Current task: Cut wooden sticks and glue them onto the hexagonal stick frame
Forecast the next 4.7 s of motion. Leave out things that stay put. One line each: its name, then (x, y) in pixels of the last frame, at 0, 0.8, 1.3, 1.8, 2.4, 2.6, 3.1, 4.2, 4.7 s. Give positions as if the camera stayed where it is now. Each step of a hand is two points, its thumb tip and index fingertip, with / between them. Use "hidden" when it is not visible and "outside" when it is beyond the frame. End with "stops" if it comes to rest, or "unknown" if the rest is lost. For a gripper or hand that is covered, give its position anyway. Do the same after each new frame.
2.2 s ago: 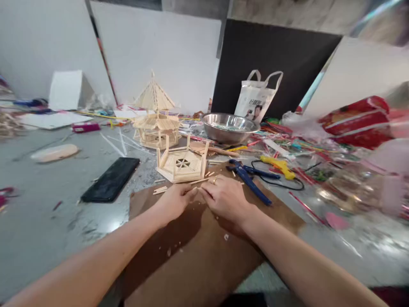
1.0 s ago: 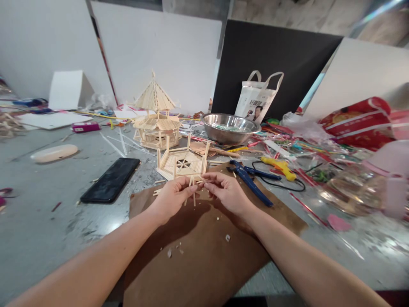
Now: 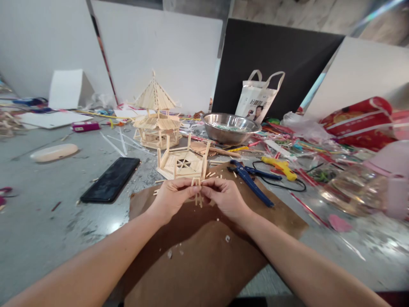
blue pipe cutter: (249, 177) (249, 177) (249, 177) (247, 174) (253, 145) (250, 149) (228, 161) (212, 181) (211, 183)
short wooden stick: (196, 191) (194, 190) (188, 179) (189, 178) hidden hidden hidden hidden hidden
left hand: (201, 189)/(203, 188) (198, 183)/(199, 186) (194, 181)/(193, 188) (193, 182)/(192, 191) (192, 184)/(189, 193) (192, 182)/(190, 189) (186, 176)/(187, 187) (192, 183)/(192, 189) (193, 183)/(193, 189)
right hand: (201, 189)/(198, 191) (200, 189)/(200, 194) (208, 192)/(214, 194) (248, 182)/(251, 178) (247, 157)/(250, 155) (242, 163)/(244, 167) (222, 187)/(213, 179) (217, 192)/(215, 173) (215, 193)/(214, 175)

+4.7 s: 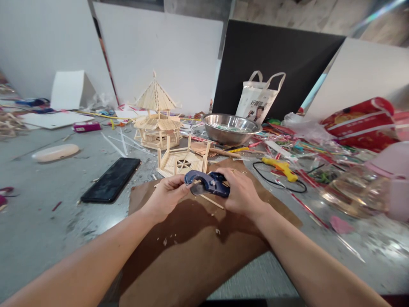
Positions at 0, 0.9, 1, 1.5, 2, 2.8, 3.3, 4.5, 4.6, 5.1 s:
blue pipe cutter: (211, 183) (210, 182) (211, 182) (211, 178) (245, 164) (248, 177) stops
short wooden stick: hidden hidden hidden hidden (186, 190) (185, 191) (186, 189) (189, 191) (187, 190) (204, 188)
short wooden stick: hidden hidden hidden hidden hidden (190, 184) (192, 190) hidden hidden (191, 194)
medium wooden stick: (211, 201) (211, 201) (211, 201) (211, 201) (211, 201) (203, 195) (204, 182) (199, 198) (201, 197) (204, 191)
left hand: (193, 184)/(193, 190) (193, 184)/(191, 190) (193, 184)/(190, 191) (194, 182)/(189, 192) (194, 183)/(195, 191) (197, 187)/(193, 188) (193, 181)/(191, 184) (198, 185)/(194, 190) (197, 184)/(196, 188) (193, 197)/(195, 196)
right hand: (215, 194)/(214, 176) (216, 192)/(216, 179) (217, 192)/(216, 179) (219, 189)/(219, 180) (238, 170)/(255, 168) (208, 198)/(209, 198) (208, 189)/(208, 192) (198, 199)/(195, 204) (198, 196)/(197, 199) (202, 190)/(202, 192)

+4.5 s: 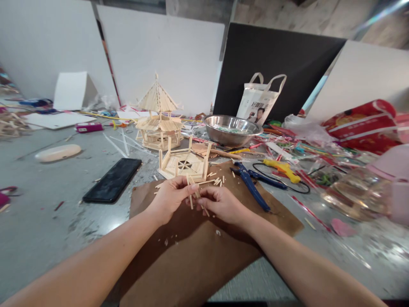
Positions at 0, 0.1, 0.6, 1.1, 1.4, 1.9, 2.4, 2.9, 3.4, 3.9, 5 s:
blue pipe cutter: (249, 179) (249, 179) (249, 179) (249, 179) (249, 179) (248, 178) (259, 151) (243, 156) (243, 162) (212, 180) (211, 184)
short wooden stick: (190, 192) (189, 191) (205, 190) (198, 192) (193, 190) (190, 190) (192, 193) (194, 197) (197, 202) (191, 179) hidden
short wooden stick: hidden hidden (192, 195) (189, 198) (187, 201) stops
medium wooden stick: (200, 200) (202, 198) (206, 192) (200, 196) (195, 191) (190, 192) (193, 195) (195, 200) (197, 204) hidden hidden
left hand: (199, 186)/(195, 192) (198, 185)/(197, 190) (194, 198)/(196, 197) (201, 188)/(203, 188) (195, 181)/(197, 184) (191, 179)/(194, 187) (196, 184)/(200, 187) (200, 189)/(201, 196) (204, 195)/(206, 199) (188, 184)/(193, 181) (186, 185)/(190, 188)
right hand: (199, 201)/(196, 205) (199, 197)/(198, 200) (203, 191)/(203, 193) (199, 200)/(199, 205) (211, 185)/(210, 186) (248, 185)/(254, 181) (259, 165)/(267, 157) (241, 183)/(233, 173) (236, 192)/(215, 170) (227, 196)/(212, 170) (228, 198)/(212, 177)

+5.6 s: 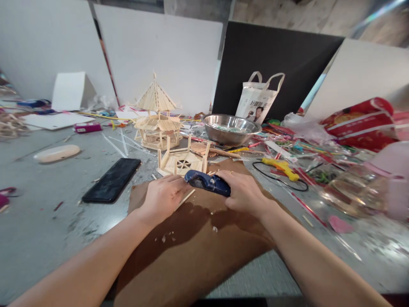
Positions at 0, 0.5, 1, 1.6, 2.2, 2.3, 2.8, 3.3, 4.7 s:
blue pipe cutter: (210, 182) (208, 179) (219, 169) (202, 193) (203, 192) (203, 195) (196, 208) (200, 201) (212, 181)
short wooden stick: hidden (190, 178) (189, 189) (180, 186) hidden hidden hidden hidden (196, 182)
left hand: (188, 185)/(187, 190) (190, 183)/(191, 185) (186, 173)/(185, 178) (191, 179)/(186, 186) (191, 190)/(191, 186) (187, 194)/(189, 193) (188, 205)/(187, 209) (188, 201)/(192, 203) (198, 189)/(195, 200)
right hand: (228, 195)/(216, 182) (222, 195)/(216, 184) (216, 184)/(215, 179) (209, 202)/(200, 186) (212, 202)/(200, 190) (212, 205)/(200, 194) (214, 211)/(200, 203) (212, 208)/(200, 193) (222, 195)/(211, 176)

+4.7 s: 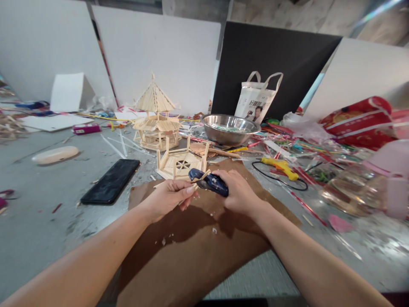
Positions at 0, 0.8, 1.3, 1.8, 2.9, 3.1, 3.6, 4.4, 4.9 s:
blue pipe cutter: (212, 182) (210, 181) (210, 181) (215, 173) (243, 156) (265, 158) (251, 169) (236, 163) (231, 168)
short wooden stick: (195, 182) (194, 184) (192, 184) (192, 182) (189, 181) (192, 181) (215, 210) (208, 206) (211, 212)
left hand: (197, 189)/(195, 201) (195, 187)/(195, 199) (194, 186)/(195, 195) (191, 184)/(194, 192) (192, 183)/(189, 191) (193, 186)/(192, 193) (214, 214)/(214, 222) (202, 207)/(201, 212) (201, 211)/(204, 212)
right hand: (221, 195)/(210, 177) (220, 194)/(212, 183) (218, 193)/(215, 188) (220, 184)/(223, 180) (237, 164)/(239, 160) (257, 153)/(253, 159) (246, 159)/(241, 167) (231, 172)/(243, 164) (230, 179)/(241, 167)

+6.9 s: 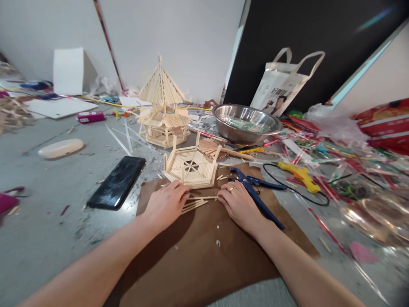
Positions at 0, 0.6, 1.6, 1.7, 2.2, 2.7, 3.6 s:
long wooden stick: (199, 198) (202, 197) (187, 174) (187, 175) (189, 185) (190, 184) (209, 182)
left hand: (187, 195)/(188, 193) (189, 199)/(191, 201) (192, 190)/(191, 197) (193, 190)/(192, 196) (199, 197)/(199, 194) (200, 200)/(201, 204) (140, 169)/(132, 156)
right hand: (221, 197)/(220, 199) (227, 195)/(225, 190) (216, 203)/(215, 206) (215, 203)/(213, 207) (210, 206)/(210, 209) (208, 215)/(204, 217) (208, 214)/(210, 219)

